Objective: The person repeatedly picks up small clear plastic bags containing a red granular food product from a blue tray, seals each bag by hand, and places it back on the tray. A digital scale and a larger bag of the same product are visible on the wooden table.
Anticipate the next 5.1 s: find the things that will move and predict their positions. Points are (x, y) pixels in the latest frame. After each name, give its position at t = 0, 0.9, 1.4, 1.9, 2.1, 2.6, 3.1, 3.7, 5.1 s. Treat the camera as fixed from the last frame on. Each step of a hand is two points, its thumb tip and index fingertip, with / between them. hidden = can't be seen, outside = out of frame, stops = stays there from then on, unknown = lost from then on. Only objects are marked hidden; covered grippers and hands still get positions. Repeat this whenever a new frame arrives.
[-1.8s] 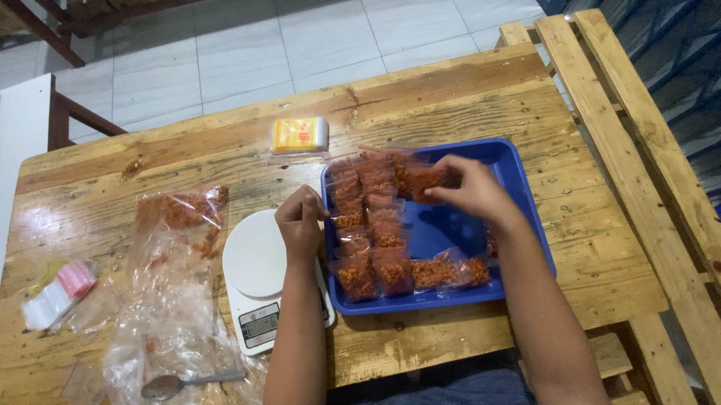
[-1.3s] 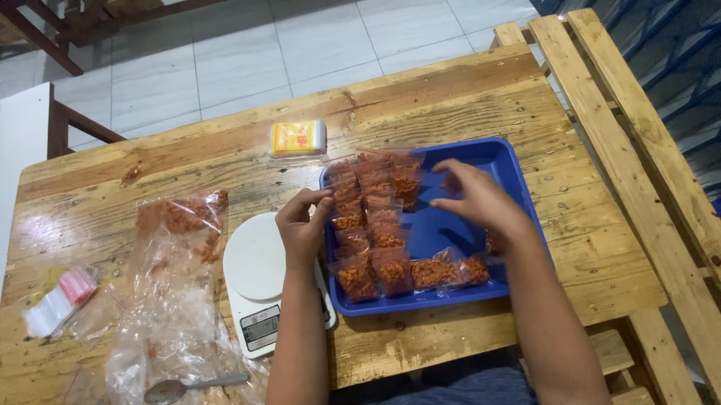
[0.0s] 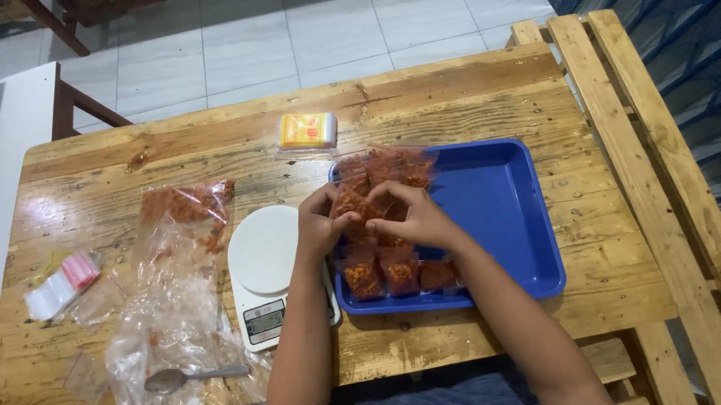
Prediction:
small clear bag of red snack: (354, 205) (367, 207) (398, 188) (428, 196) stops
small clear bag of red snack: (436, 275) (436, 275) (436, 275) (436, 275) (436, 275) (440, 266) (471, 208) (346, 200) (469, 180)
left hand: (363, 213)/(345, 210) (367, 212)/(357, 187) (331, 202)/(344, 185) (329, 184)/(345, 181) (328, 184)/(344, 181) (340, 189)/(343, 192) (349, 192)/(351, 188) (352, 202)/(338, 186) (321, 190)/(341, 228)
right hand: (369, 225)/(364, 203) (373, 224)/(362, 202) (384, 206)/(377, 184) (422, 206)/(430, 192) (415, 208)/(430, 193) (457, 271)/(457, 254) (495, 206)/(493, 206) (372, 212)/(364, 193) (452, 186)/(456, 164)

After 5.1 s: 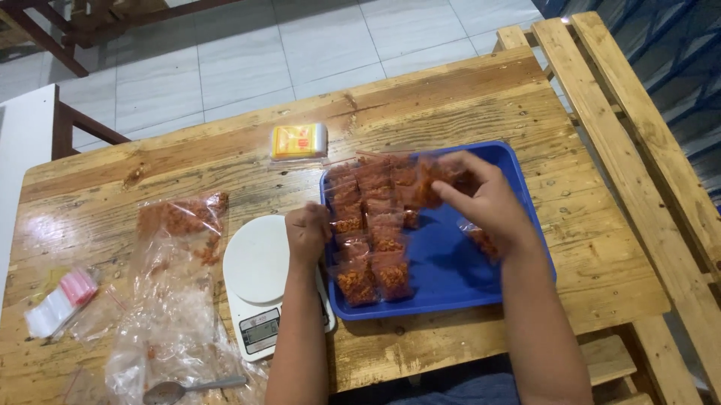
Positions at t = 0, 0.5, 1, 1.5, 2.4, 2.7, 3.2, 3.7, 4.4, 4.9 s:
small clear bag of red snack: (430, 183) (416, 206) stops
small clear bag of red snack: (482, 240) (482, 240) (482, 240) (441, 194) (336, 212) (337, 210) (339, 202) (340, 201) (348, 207) (343, 210)
left hand: (309, 198)/(330, 235) (299, 206)/(342, 207) (299, 209)/(339, 208) (345, 222)/(343, 198) (335, 210)/(324, 194) (353, 221)/(324, 182) (341, 213)/(331, 195) (345, 213)/(323, 185) (350, 212)/(339, 195) (348, 217)/(314, 194)
right hand: (435, 189)/(439, 168) (413, 224)/(421, 196) (473, 223)/(481, 183) (423, 204)/(437, 185) (346, 222)/(344, 192) (361, 211)/(353, 191) (351, 216)/(345, 197) (358, 208)/(350, 190) (359, 218)/(346, 203) (356, 226)/(349, 201)

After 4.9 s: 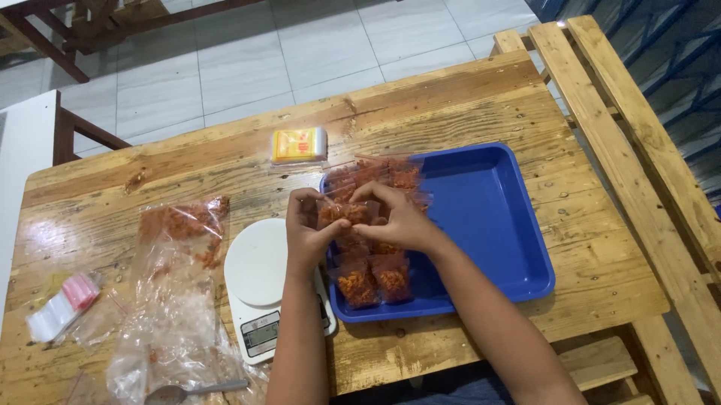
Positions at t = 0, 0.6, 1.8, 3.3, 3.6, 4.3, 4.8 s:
small clear bag of red snack: (344, 213) (342, 207) (420, 230) hidden (417, 250) stops
left hand: (348, 220)/(315, 197) (349, 215)/(333, 192) (288, 212)/(328, 229) (268, 332)/(345, 202) (322, 225)/(312, 196) (320, 186)/(312, 167) (319, 188)/(309, 166)
right hand: (357, 228)/(350, 204) (366, 213)/(356, 198) (427, 234)/(426, 207) (380, 215)/(376, 160) (444, 191)/(455, 174) (434, 173)/(428, 162) (423, 174)/(411, 160)

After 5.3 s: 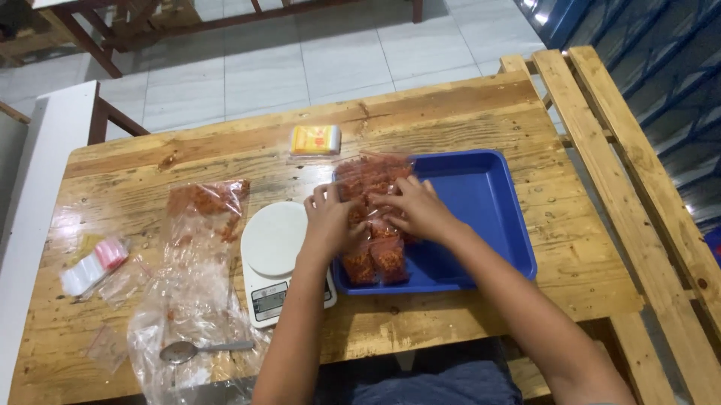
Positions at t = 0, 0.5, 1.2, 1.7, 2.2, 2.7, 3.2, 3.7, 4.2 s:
left hand: (365, 223)/(360, 212) (373, 205)/(371, 197) (370, 211)/(364, 191) (355, 246)/(353, 237) (352, 233)/(349, 219) (353, 226)/(349, 221) (358, 226)/(351, 219) (352, 227)/(347, 226) (357, 250)/(351, 232)
right hand: (388, 217)/(379, 203) (389, 213)/(389, 193) (393, 207)/(393, 188) (386, 254)/(388, 242) (391, 239)/(395, 235) (389, 238)/(393, 236) stops

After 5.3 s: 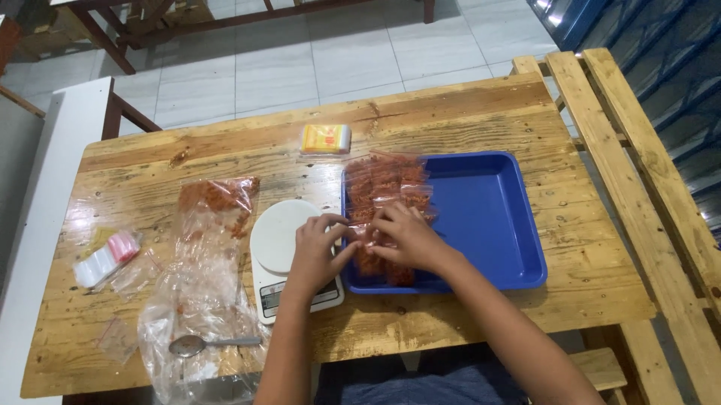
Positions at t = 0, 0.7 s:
left hand: (358, 245)/(353, 239) (373, 276)/(366, 223)
right hand: (371, 250)/(368, 232) (400, 274)/(396, 230)

